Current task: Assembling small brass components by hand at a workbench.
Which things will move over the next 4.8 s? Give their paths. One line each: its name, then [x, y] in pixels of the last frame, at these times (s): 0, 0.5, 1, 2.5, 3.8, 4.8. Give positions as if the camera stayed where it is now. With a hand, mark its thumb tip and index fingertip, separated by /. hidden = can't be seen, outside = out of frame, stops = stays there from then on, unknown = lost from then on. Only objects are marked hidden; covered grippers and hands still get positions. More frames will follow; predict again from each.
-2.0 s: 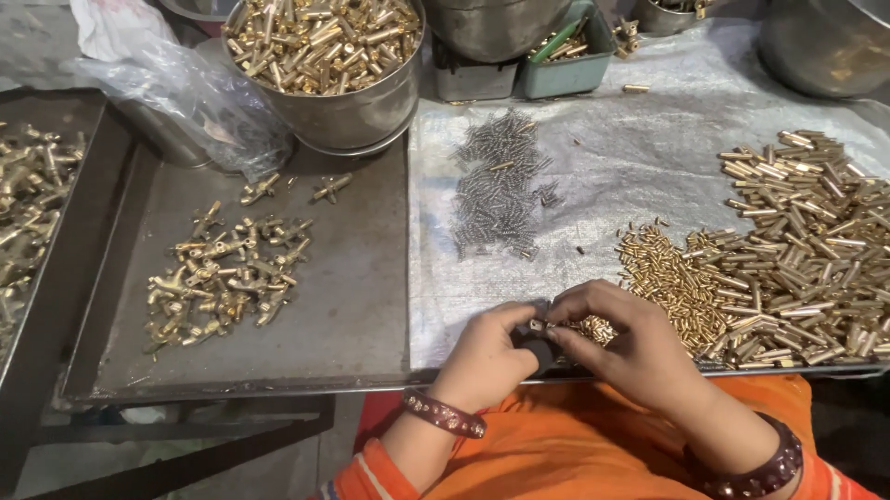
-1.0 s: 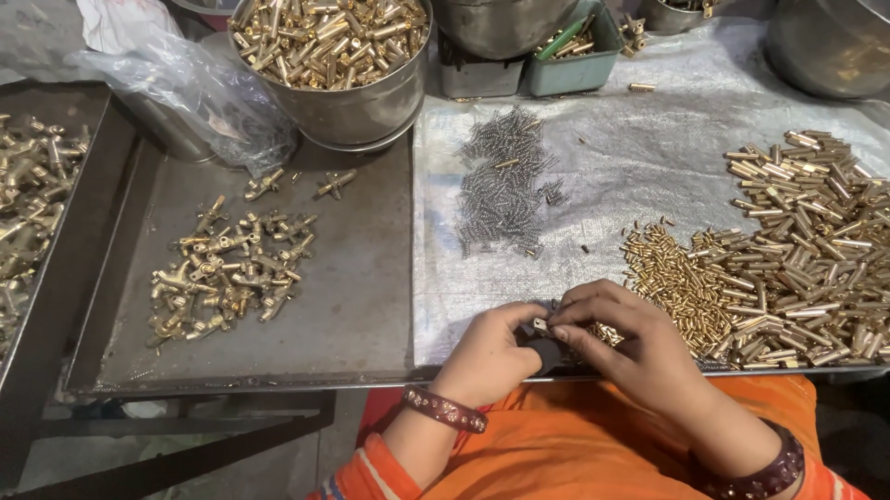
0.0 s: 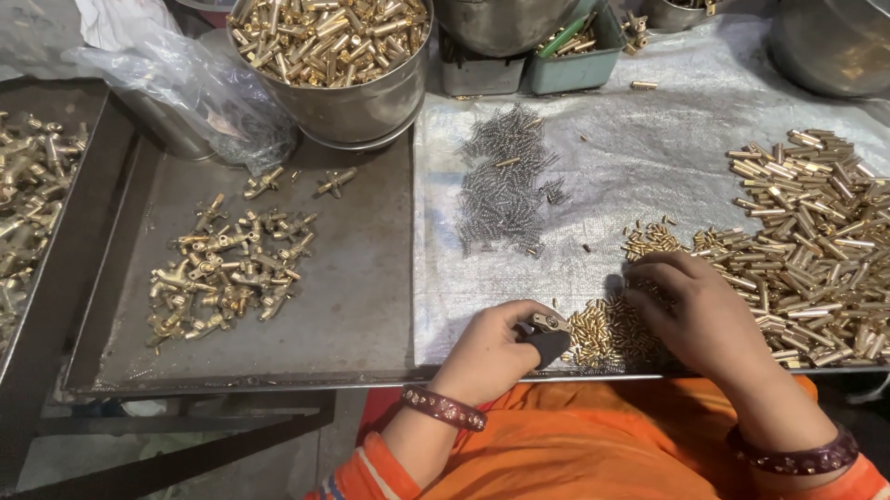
right hand: [630, 298]/[632, 277] [642, 289]/[645, 270] [645, 288]/[647, 267] [641, 289]/[646, 268] [689, 269]/[701, 244] [633, 291]/[631, 271]

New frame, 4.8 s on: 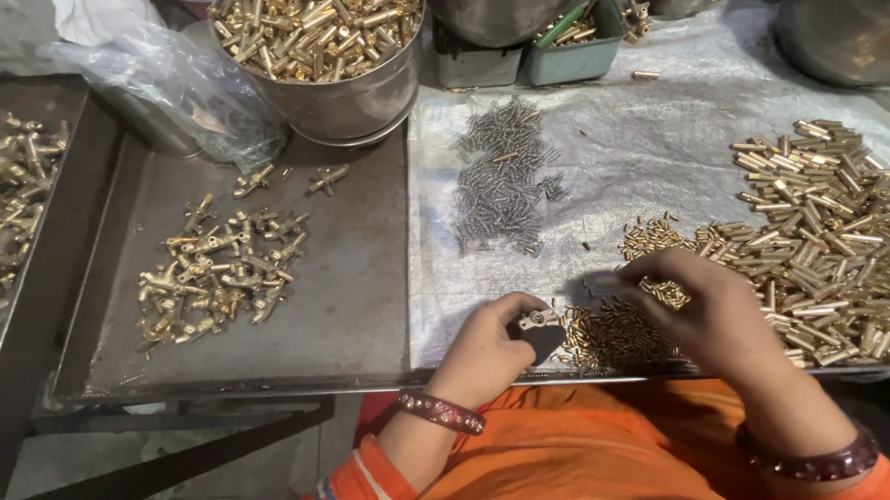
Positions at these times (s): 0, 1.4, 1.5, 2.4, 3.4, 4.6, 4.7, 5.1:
left hand: [536, 349]/[554, 322] [545, 357]/[571, 327] stops
right hand: [637, 290]/[634, 269] [579, 310]/[569, 295] [578, 311]/[568, 296] [578, 310]/[567, 299] [578, 309]/[567, 295] [578, 313]/[567, 299] stops

